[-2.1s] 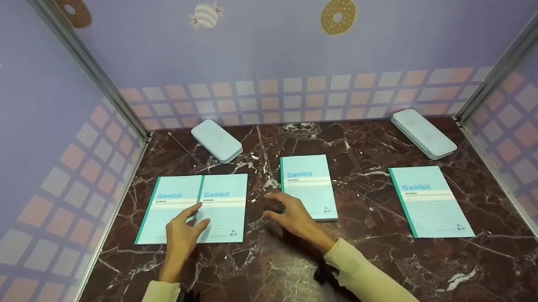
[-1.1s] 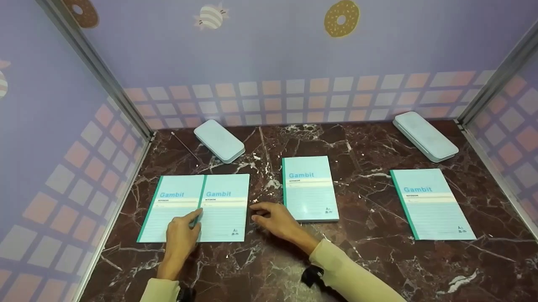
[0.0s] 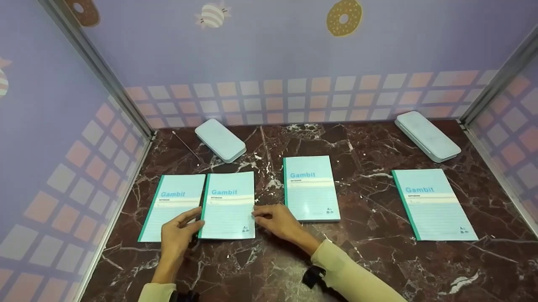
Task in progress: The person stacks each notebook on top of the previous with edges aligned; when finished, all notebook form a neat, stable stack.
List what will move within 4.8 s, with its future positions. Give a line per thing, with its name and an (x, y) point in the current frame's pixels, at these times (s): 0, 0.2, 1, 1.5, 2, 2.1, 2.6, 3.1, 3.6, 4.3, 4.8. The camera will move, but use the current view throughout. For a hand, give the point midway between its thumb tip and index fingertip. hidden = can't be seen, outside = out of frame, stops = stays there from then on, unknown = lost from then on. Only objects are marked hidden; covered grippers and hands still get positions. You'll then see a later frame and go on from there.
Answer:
light blue Gambit notebook: (230, 205) (230, 205) (232, 203) (240, 195) (253, 189) (257, 188) (276, 186) (287, 184) (296, 185) (300, 186) (302, 187)
left hand: (200, 211) (200, 211) (202, 210) (212, 206) (225, 202) (229, 202) (247, 198) (262, 196) (270, 195) (277, 199) (279, 199)
right hand: (251, 213) (251, 210) (253, 209) (261, 201) (276, 196) (280, 196) (299, 195) (311, 193) (319, 194) (323, 194) (324, 195)

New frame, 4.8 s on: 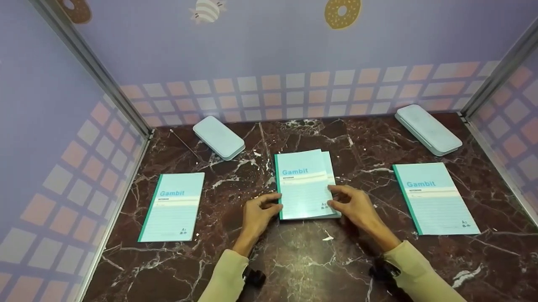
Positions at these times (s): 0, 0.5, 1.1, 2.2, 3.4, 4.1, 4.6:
left hand: (279, 196) (284, 194) (286, 195) (287, 205) (287, 205) (276, 204) (242, 202)
right hand: (325, 192) (330, 191) (332, 192) (333, 201) (334, 203) (330, 194) (302, 189)

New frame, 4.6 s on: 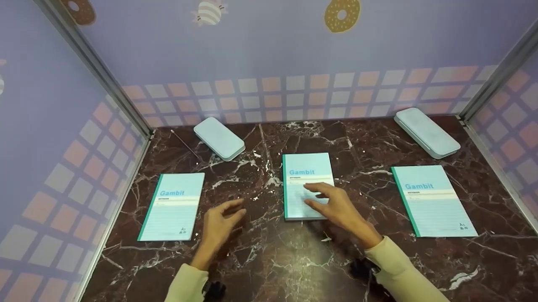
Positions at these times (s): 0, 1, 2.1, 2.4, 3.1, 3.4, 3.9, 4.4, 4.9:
left hand: (241, 202) (185, 195) (148, 207) (146, 211) (147, 215) (147, 216) (145, 216) (147, 215) (154, 218)
right hand: (301, 190) (238, 202) (210, 209) (205, 210) (194, 221) (194, 221) (196, 220) (204, 211) (207, 209)

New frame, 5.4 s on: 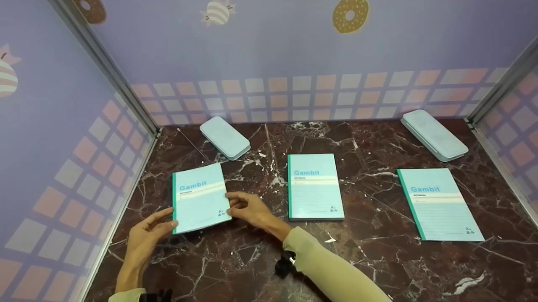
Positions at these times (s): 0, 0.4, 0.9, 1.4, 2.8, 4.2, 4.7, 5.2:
light blue Gambit notebook: (201, 197) (213, 191) (236, 182) (265, 178) (316, 181) stops
left hand: (173, 211) (186, 207) (208, 202) (236, 195) (289, 195) (289, 198) (290, 206) (290, 206)
right hand: (223, 201) (238, 195) (260, 190) (289, 189) (337, 193) (336, 201) (338, 205) (338, 205)

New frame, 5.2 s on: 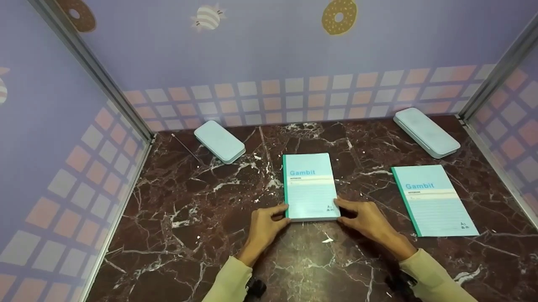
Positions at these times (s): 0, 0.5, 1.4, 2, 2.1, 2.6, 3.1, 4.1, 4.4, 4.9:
light blue Gambit notebook: (433, 200) (433, 200) (433, 200) (433, 200) (433, 200) (433, 200) (433, 200) (429, 201) (426, 200) (418, 200)
left hand: (286, 208) (287, 208) (322, 187) (361, 189) (367, 190) (389, 193) (401, 202) (410, 209) (407, 206) (397, 198)
right hand: (334, 205) (334, 205) (371, 182) (407, 178) (411, 179) (434, 183) (448, 190) (446, 197) (444, 196) (433, 195)

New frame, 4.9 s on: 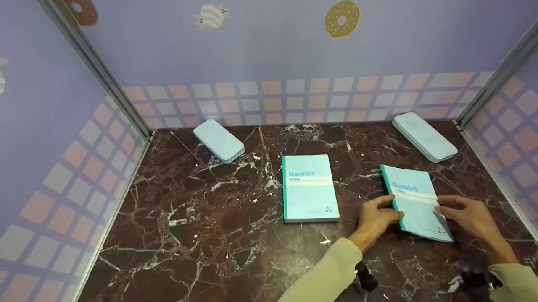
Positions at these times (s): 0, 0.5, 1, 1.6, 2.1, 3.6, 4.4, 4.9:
light blue Gambit notebook: (416, 203) (413, 199) (407, 196) (390, 188) (366, 181) (309, 180) stops
left hand: (396, 201) (389, 195) (382, 193) (362, 190) (338, 186) (285, 188) (285, 192) (285, 195)
right hand: (431, 199) (431, 198) (427, 197) (411, 187) (388, 182) (328, 181) (328, 184) (328, 186)

